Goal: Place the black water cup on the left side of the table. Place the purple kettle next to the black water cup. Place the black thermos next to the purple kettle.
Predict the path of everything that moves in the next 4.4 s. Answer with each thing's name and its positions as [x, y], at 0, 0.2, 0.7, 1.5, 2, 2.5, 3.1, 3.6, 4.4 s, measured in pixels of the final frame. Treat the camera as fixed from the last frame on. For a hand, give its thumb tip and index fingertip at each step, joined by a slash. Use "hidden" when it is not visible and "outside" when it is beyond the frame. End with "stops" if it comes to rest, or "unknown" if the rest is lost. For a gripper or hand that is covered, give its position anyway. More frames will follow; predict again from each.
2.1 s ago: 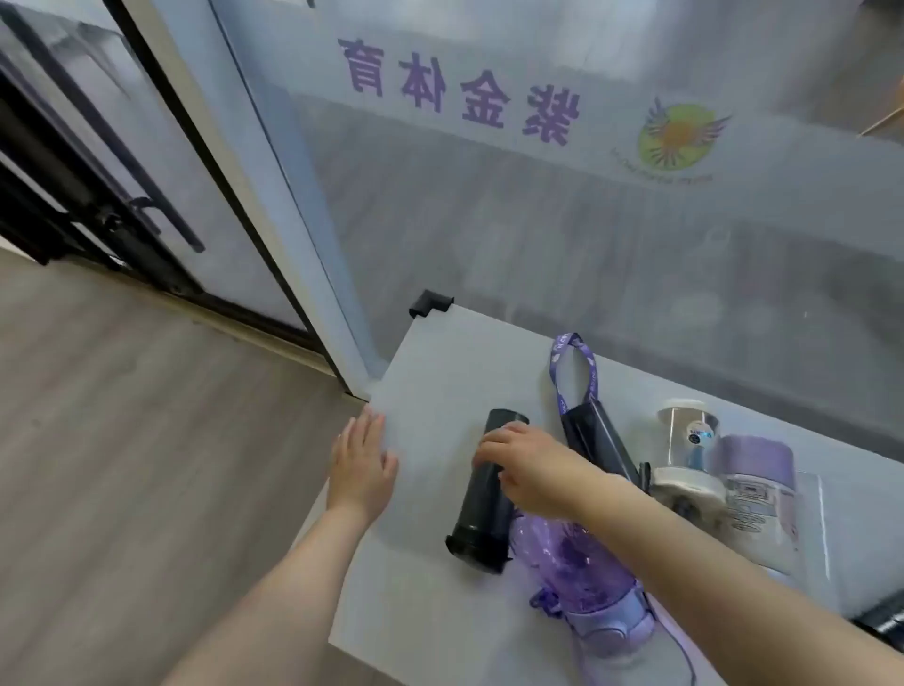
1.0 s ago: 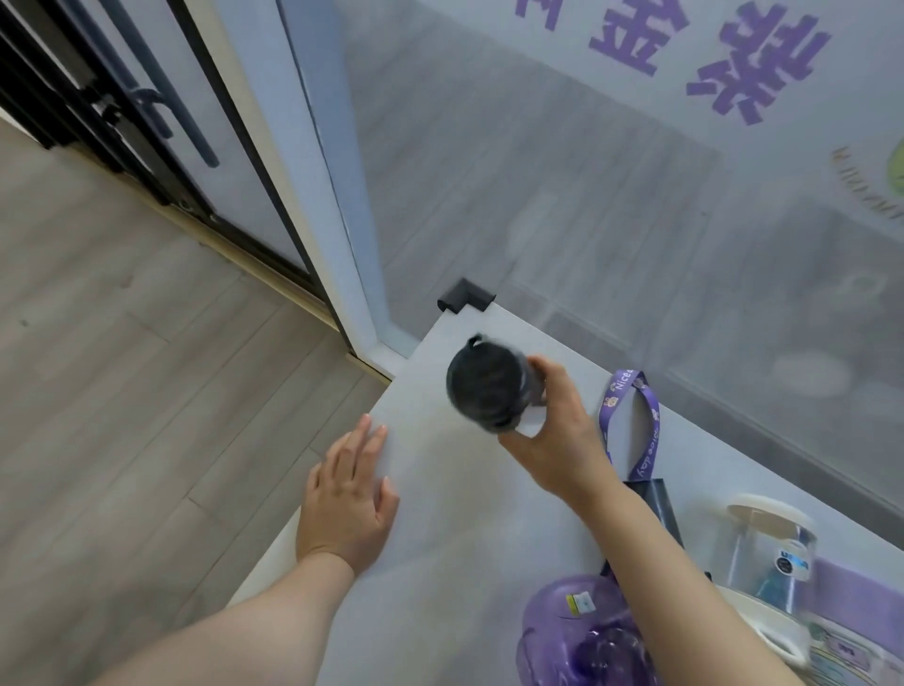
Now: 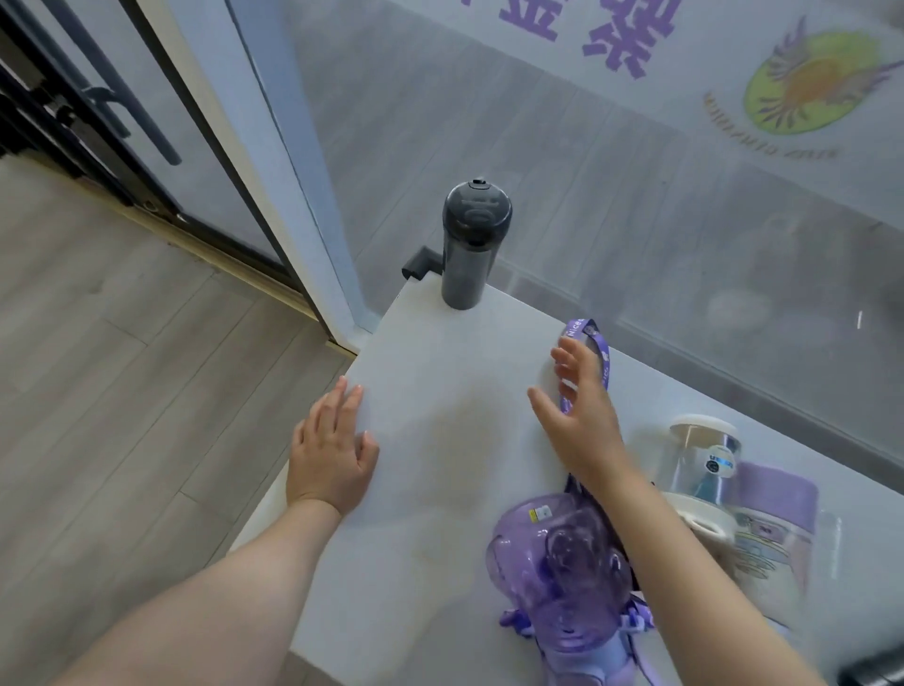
purple bear-shaped kettle with strap: [565, 587] [565, 587] [565, 587] [549, 556] [531, 550] [490, 514] [500, 454] [542, 334] [561, 317]
black thermos with carry loop: [605, 463] [605, 463] [605, 463] [605, 463] [605, 463] [605, 463] [605, 463] [605, 463] [612, 479]
left hand: [365, 436]/[358, 393] [378, 448]/[364, 399] [460, 510]/[462, 468] [536, 575]/[507, 530] [497, 579]/[485, 567] [473, 565]/[447, 461] [457, 430]/[472, 407] [507, 313]/[520, 298] [480, 501]/[484, 451]
right hand: [531, 390]/[557, 343] [575, 478]/[585, 431] [618, 668]/[647, 607] [673, 684]/[665, 674] [659, 656]/[640, 575] [522, 635]/[537, 496] [492, 491]/[529, 407] [538, 346]/[570, 274] [630, 551]/[653, 518]

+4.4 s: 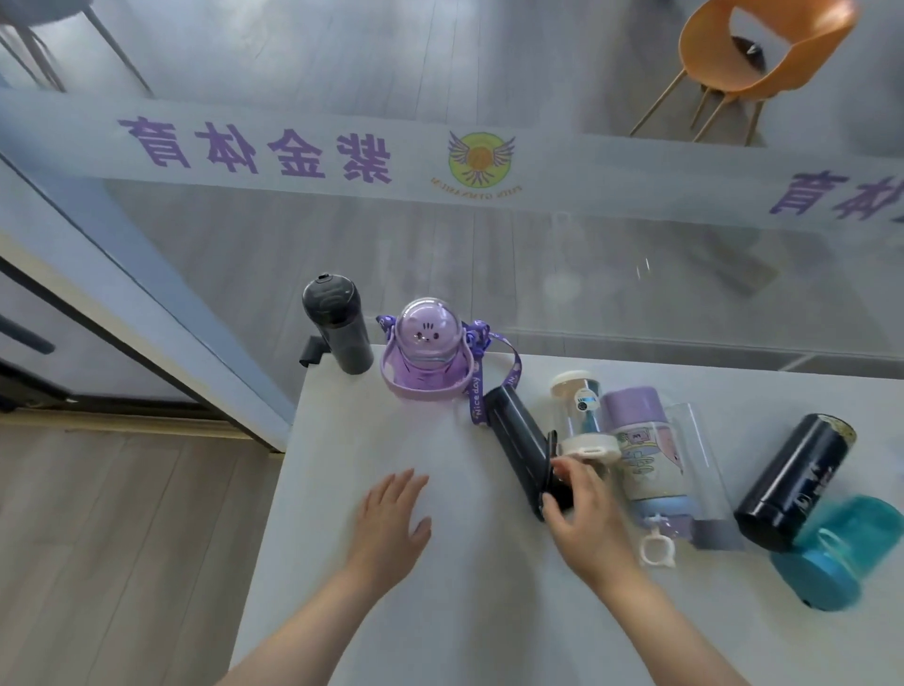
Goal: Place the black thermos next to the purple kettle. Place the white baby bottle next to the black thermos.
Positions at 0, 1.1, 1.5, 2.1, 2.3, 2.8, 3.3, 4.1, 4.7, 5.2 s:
black thermos with carry loop: [525, 450] [562, 444] [522, 421] [521, 336] [519, 326] [515, 331] stops
white baby bottle with straw: [583, 417] [583, 417] [583, 417] [583, 417] [583, 417] [583, 417] [583, 417] [571, 418] [567, 418] [586, 444]
left hand: [427, 515]/[421, 475] [427, 541]/[421, 495] [426, 540]/[420, 495] [425, 543]/[421, 495] [425, 542]/[421, 496] [425, 542]/[422, 495] [424, 542]/[422, 496] [458, 566]/[443, 514] [529, 495]/[514, 444] [574, 456]/[567, 431]
right hand: [547, 495]/[552, 462] [569, 476]/[603, 420] [511, 446]/[536, 381] [517, 340]/[540, 286] [516, 329]/[539, 273] [515, 337]/[527, 282] [560, 357]/[589, 298] [559, 476]/[600, 424] [577, 450]/[591, 419] [603, 462]/[599, 443]

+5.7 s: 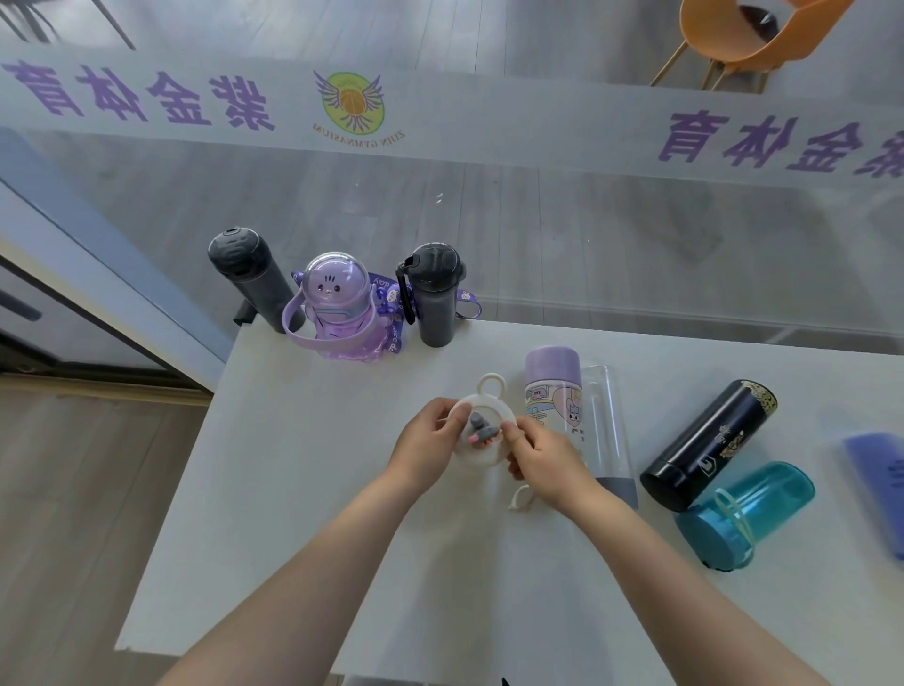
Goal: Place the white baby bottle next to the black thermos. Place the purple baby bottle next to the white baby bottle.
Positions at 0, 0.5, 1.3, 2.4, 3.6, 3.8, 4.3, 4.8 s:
white baby bottle with straw: [483, 427] [483, 417] [482, 311] stops
purple cartoon baby bottle: [555, 405] [555, 405] [555, 405] [537, 416] [563, 461] [562, 458] [557, 437] [550, 416]
left hand: [464, 402]/[469, 414] [450, 420]/[463, 405] [434, 490]/[398, 412] [516, 494]/[508, 447] [525, 441]/[534, 442] [518, 438]/[530, 438] [466, 528]/[448, 445] [467, 527]/[446, 444]
right hand: [502, 420]/[499, 437] [472, 443]/[499, 376] [472, 322]/[495, 279] [532, 477]/[559, 428] [587, 447]/[589, 444] [568, 494]/[608, 409] [543, 465]/[587, 401] [550, 440]/[562, 375]

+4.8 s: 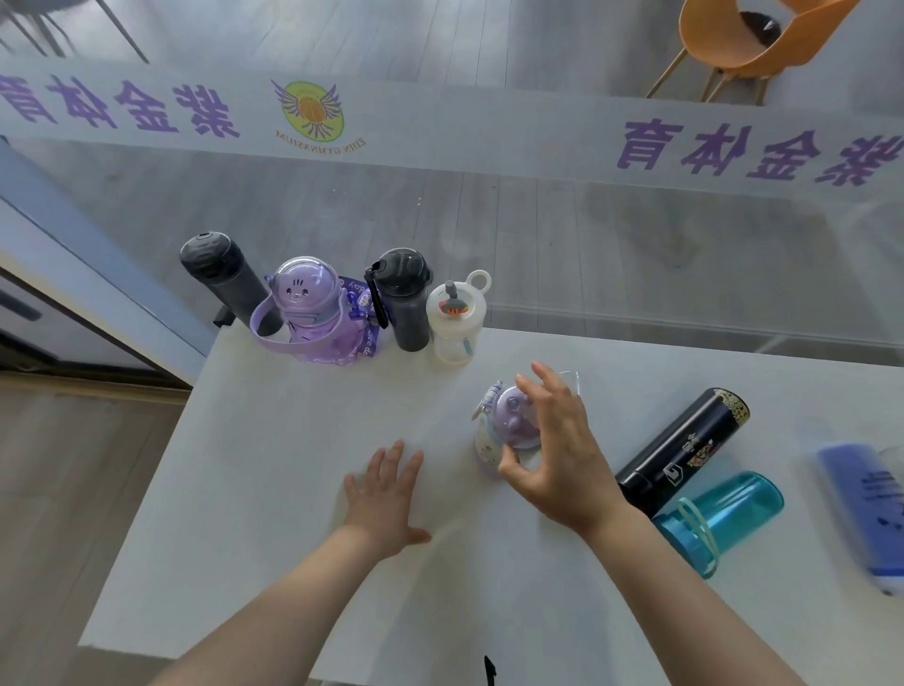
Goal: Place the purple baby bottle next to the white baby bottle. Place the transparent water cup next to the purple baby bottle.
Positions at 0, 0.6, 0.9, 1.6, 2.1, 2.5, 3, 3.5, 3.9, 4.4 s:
purple cartoon baby bottle: [508, 421] [511, 383] [516, 338] [523, 317] stops
transparent cup with grey lid: [571, 392] [571, 392] [571, 392] [571, 392] [572, 437] [570, 447] [580, 459] [591, 465] [605, 469] [629, 428]
left hand: [432, 532]/[415, 448] [432, 531]/[410, 443] [431, 532]/[409, 444] [432, 532]/[410, 444] [429, 530]/[406, 448] [423, 523]/[406, 450] [446, 536]/[444, 465] [589, 542]/[563, 454] [628, 500]/[595, 435] [606, 474]/[579, 414]
right hand: [503, 446]/[516, 381] [492, 370]/[521, 329] [499, 315]/[529, 284] [525, 290]/[568, 258] [554, 486]/[592, 437] [543, 503]/[581, 447] [565, 501]/[565, 452] [603, 471]/[577, 448] [608, 492]/[601, 431] [611, 457]/[624, 407]

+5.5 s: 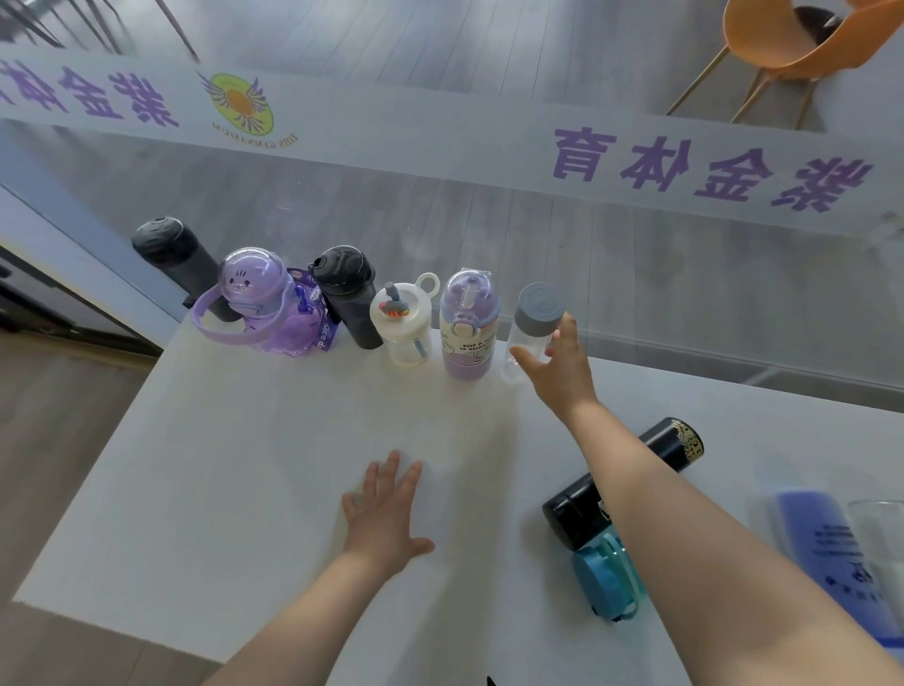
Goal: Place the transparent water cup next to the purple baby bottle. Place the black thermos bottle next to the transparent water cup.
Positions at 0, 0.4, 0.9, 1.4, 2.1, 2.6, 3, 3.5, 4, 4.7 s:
black thermos bottle with gold trim: [621, 484] [621, 484] [621, 484] [618, 476] [607, 469] [653, 452] [642, 445] [628, 406] [604, 329] [603, 330]
left hand: [432, 538]/[415, 458] [430, 534]/[415, 463] [479, 541]/[478, 500] [585, 530]/[556, 489] [600, 497]/[576, 433] [660, 473]/[650, 400] [522, 489]/[510, 434] [483, 526]/[454, 445] [480, 524]/[453, 445] [471, 526]/[452, 454]
right hand: [513, 350]/[551, 314] [550, 425]/[571, 384] [645, 528]/[634, 485] [652, 501]/[628, 446] [600, 491]/[633, 440] [614, 480]/[642, 447] [597, 478]/[646, 441] [596, 443]/[624, 413] [580, 369]/[601, 345] [618, 438]/[632, 388]

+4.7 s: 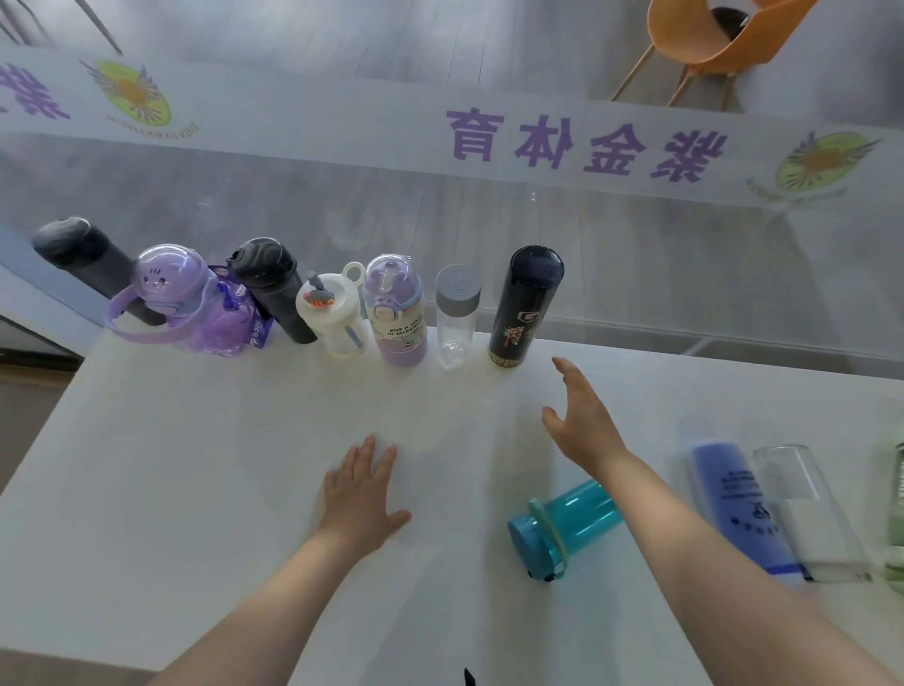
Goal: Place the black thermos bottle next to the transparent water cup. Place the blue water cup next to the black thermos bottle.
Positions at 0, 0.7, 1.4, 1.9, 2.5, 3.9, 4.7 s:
teal blue water cup: [568, 528] [574, 541] [597, 526] [686, 565] [668, 559] [599, 326] [598, 334]
left hand: [410, 507]/[389, 440] [404, 574]/[402, 504] [440, 606]/[443, 534] [519, 592]/[485, 520] [512, 573]/[482, 526] [468, 489]/[450, 452] [489, 501]/[463, 462]
right hand: [543, 408]/[554, 360] [590, 589]/[559, 520] [596, 564]/[626, 507] [647, 593]/[695, 549] [645, 596]/[665, 536] [561, 355]/[601, 333] [649, 455]/[656, 412]

